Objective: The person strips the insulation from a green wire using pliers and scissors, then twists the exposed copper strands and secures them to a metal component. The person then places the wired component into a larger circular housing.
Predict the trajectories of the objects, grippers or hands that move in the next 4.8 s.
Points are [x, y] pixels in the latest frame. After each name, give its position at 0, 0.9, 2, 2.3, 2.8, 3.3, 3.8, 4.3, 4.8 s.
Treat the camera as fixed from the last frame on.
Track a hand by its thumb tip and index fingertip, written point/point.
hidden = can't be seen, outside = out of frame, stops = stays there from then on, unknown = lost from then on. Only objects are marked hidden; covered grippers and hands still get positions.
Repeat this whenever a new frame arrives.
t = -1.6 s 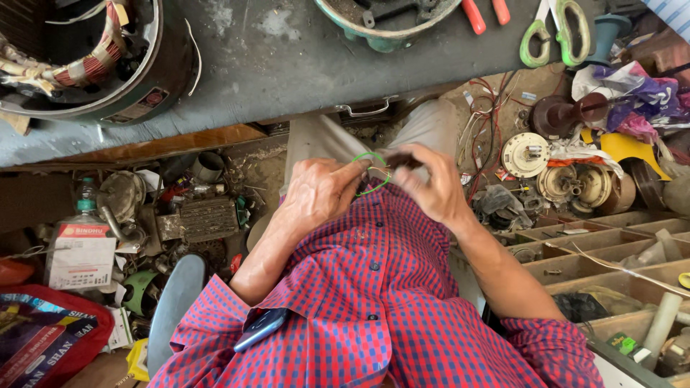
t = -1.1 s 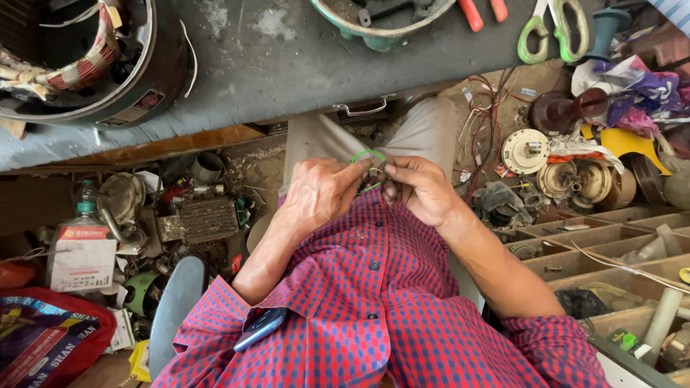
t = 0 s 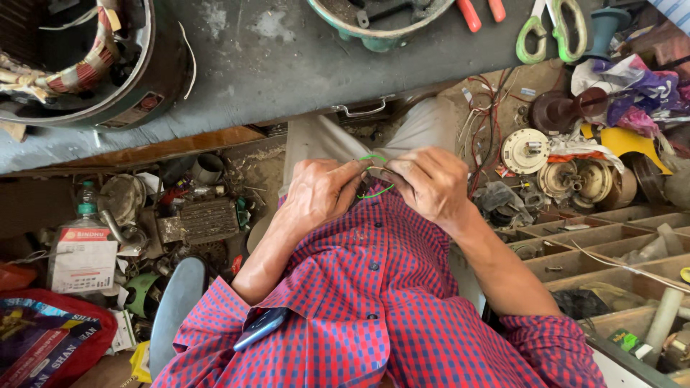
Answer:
green wire: [379, 192] [378, 195] [388, 194] [387, 202] [392, 210] [414, 209] [408, 215] [402, 216] [401, 210]
dark horseshoe-shaped switch plate: [359, 190] [361, 189] [359, 194] [359, 197] [361, 205] [369, 210] [367, 212] [369, 217] [370, 218]
left hand: [359, 179]/[368, 158] [361, 179]/[371, 161] [362, 176]/[367, 164] [363, 177]/[367, 167] [369, 177]/[368, 173] [378, 186]/[378, 187] [372, 174]/[377, 173] [378, 178]/[382, 175] [383, 193]/[392, 168]
right hand: [389, 172]/[395, 164] [392, 170]/[389, 174] [394, 162]/[388, 153] [384, 174]/[379, 161] [380, 172]/[382, 161] [395, 188]/[386, 182] [383, 191]/[381, 180] [384, 195]/[385, 182] [400, 193]/[392, 179]

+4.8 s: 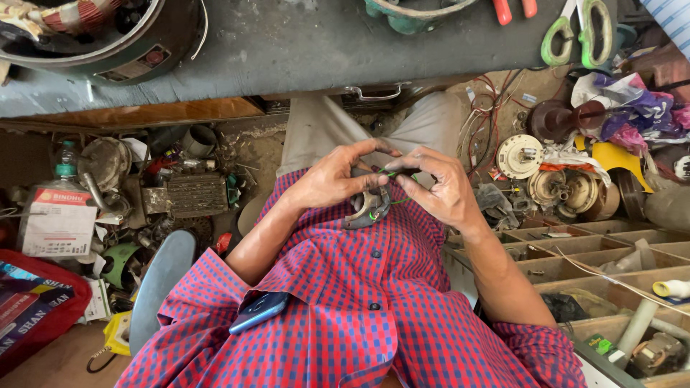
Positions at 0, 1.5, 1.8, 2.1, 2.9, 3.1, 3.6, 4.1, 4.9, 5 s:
green wire: [403, 200] [435, 248] [435, 249] [434, 250] [422, 240] [420, 238] [416, 239] [411, 215] [403, 177] [402, 172]
dark horseshoe-shaped switch plate: [371, 206] [381, 213] [380, 216] [376, 218] [372, 224] [372, 225] [372, 222] [372, 219] [374, 212] [374, 212]
left hand: [387, 181]/[398, 156] [385, 192]/[388, 111] [381, 197]/[386, 114] [378, 203]/[388, 123] [372, 209]/[386, 130] [372, 209]/[385, 131] [385, 197]/[393, 136] [387, 196]/[393, 133] [375, 192]/[387, 122] [379, 194]/[386, 122]
right hand: [403, 182]/[397, 168] [403, 180]/[404, 166] [400, 188]/[401, 175] [397, 198]/[400, 187] [391, 207]/[397, 195] [390, 209]/[393, 198] [393, 210]/[392, 199] [393, 209]/[391, 197] [389, 197]/[390, 183] [390, 198]/[389, 183]

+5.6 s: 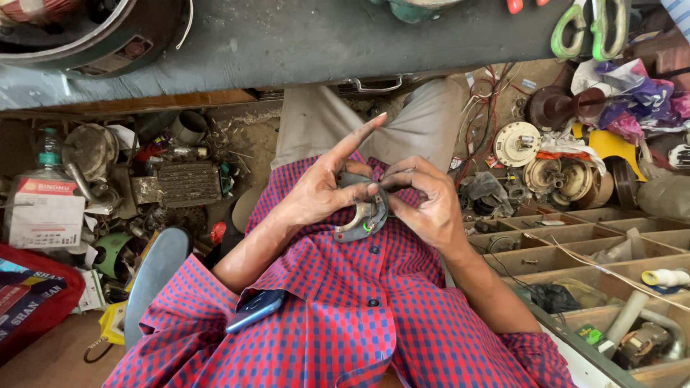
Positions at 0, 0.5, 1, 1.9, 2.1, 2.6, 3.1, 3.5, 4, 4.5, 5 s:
green wire: [414, 169] [426, 168] [425, 166] [457, 167] [460, 155] [456, 127] [443, 99] [445, 93] [456, 93] [451, 89] [464, 85]
dark horseshoe-shaped switch plate: [368, 212] [364, 214] [366, 214] [366, 184] [364, 174] [355, 152] [349, 142] [351, 141] [351, 143] stops
left hand: [379, 196]/[379, 116] [371, 201]/[377, 123] [376, 203]/[382, 126] [368, 226]/[369, 129] [366, 200]/[369, 121] [347, 173]/[336, 91] [350, 157]/[328, 81] [346, 156]/[330, 86] [346, 157]/[332, 87] [345, 156]/[336, 90] [348, 157]/[340, 86]
right hand: [388, 202]/[387, 186] [376, 203]/[383, 187] [385, 208]/[384, 192] [384, 184]/[386, 169] [385, 169]/[386, 158] [375, 155]/[375, 138] [361, 133]/[374, 127] [366, 133]/[363, 126] [369, 135]/[368, 130] [375, 138]/[369, 130] [375, 147]/[369, 134]

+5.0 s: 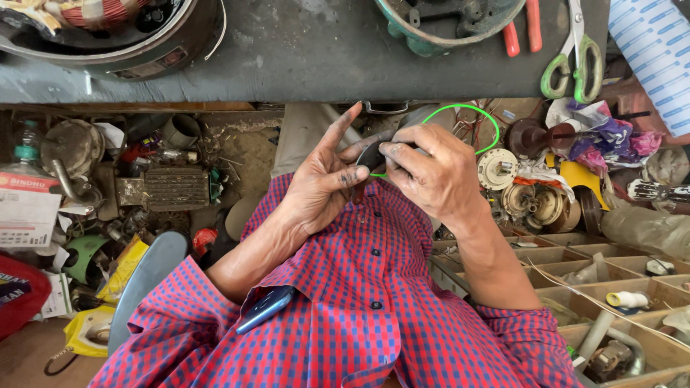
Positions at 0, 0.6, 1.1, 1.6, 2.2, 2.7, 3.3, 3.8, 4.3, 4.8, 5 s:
green wire: [479, 110] [479, 116] [481, 115] [419, 197] [417, 207] [419, 216] [401, 195] [423, 268] [428, 270] [442, 275] [447, 280]
dark horseshoe-shaped switch plate: [371, 160] [373, 159] [377, 163] [385, 173] [386, 190] [390, 200] [389, 209] [387, 201] [386, 201] [387, 202] [390, 206]
left hand: [365, 169]/[358, 102] [370, 179]/[356, 101] [373, 186]/[362, 103] [379, 202]/[371, 108] [380, 220]/[383, 123] [381, 233]/[392, 130] [376, 244]/[404, 149] [388, 214]/[406, 159] [386, 215]/[392, 155] [387, 216]/[390, 155] [389, 220]/[393, 159]
right hand: [390, 161]/[387, 149] [390, 154]/[395, 122] [395, 158]/[396, 110] [404, 177]/[402, 144] [401, 193]/[401, 172] [409, 201]/[410, 184] [404, 207]/[415, 198] [399, 209]/[420, 202] [409, 200]/[420, 177] [408, 209]/[400, 172] [411, 211]/[401, 170]

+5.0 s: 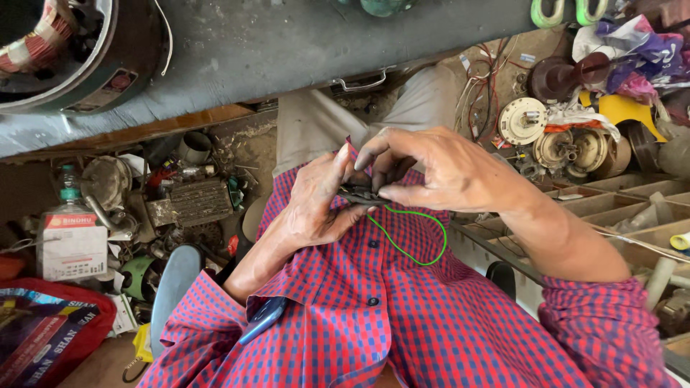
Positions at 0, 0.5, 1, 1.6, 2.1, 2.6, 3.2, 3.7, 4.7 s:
green wire: [431, 263] [432, 267] [436, 272] [443, 277] [439, 274] [441, 275] [342, 276] [334, 248] [251, 155]
dark horseshoe-shaped switch plate: [363, 195] [361, 196] [362, 203] [361, 207] [360, 211] [360, 208] [348, 142] [336, 127] [328, 83]
left hand: [372, 208]/[348, 149] [373, 210]/[346, 135] [370, 218]/[348, 125] [367, 221]/[344, 124] [366, 227]/[339, 118] [370, 227]/[341, 102] [350, 158]/[295, 104] [352, 158]/[277, 86] [322, 120]/[244, 65]
right hand: [384, 197]/[365, 157] [386, 194]/[381, 171] [390, 209]/[382, 185] [392, 221]/[383, 203] [384, 217]/[382, 204] [392, 223]/[394, 205] [371, 152]/[374, 140] [350, 139]/[356, 131] [329, 100]/[326, 91]

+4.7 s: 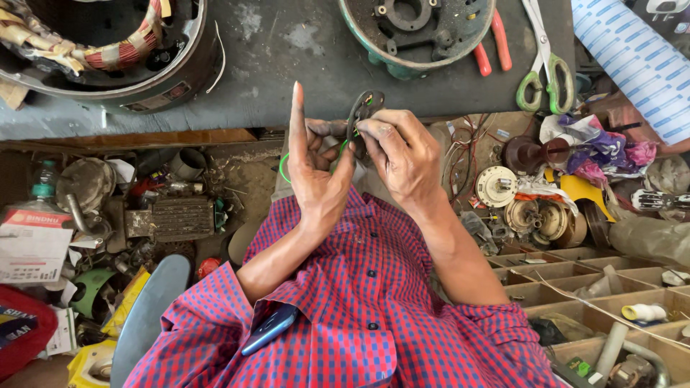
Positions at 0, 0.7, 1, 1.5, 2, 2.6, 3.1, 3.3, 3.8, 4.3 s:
green wire: [282, 168] [276, 140] [283, 138] [296, 145] [303, 146] [308, 141] [312, 140] [318, 137] [323, 146] [320, 155]
dark horseshoe-shaped switch plate: [361, 116] [368, 112] [378, 112] [389, 108] [390, 116] [395, 120] [402, 127] [404, 128] [405, 131] [405, 136]
left hand: [348, 147]/[293, 90] [352, 139]/[308, 75] [361, 135]/[324, 68] [371, 132]/[337, 64] [378, 133]/[338, 65] [388, 139]/[349, 73] [398, 141]/[365, 76] [399, 143]/[370, 81] [396, 137]/[372, 82] [400, 141]/[379, 89]
right hand: [361, 131]/[364, 123] [371, 132]/[377, 118] [387, 128]/[392, 110] [395, 121]/[402, 104] [397, 125]/[400, 110] [402, 124]/[403, 114] [404, 130]/[417, 124] [406, 128]/[418, 124] [416, 133]/[419, 124] [410, 132]/[418, 122]

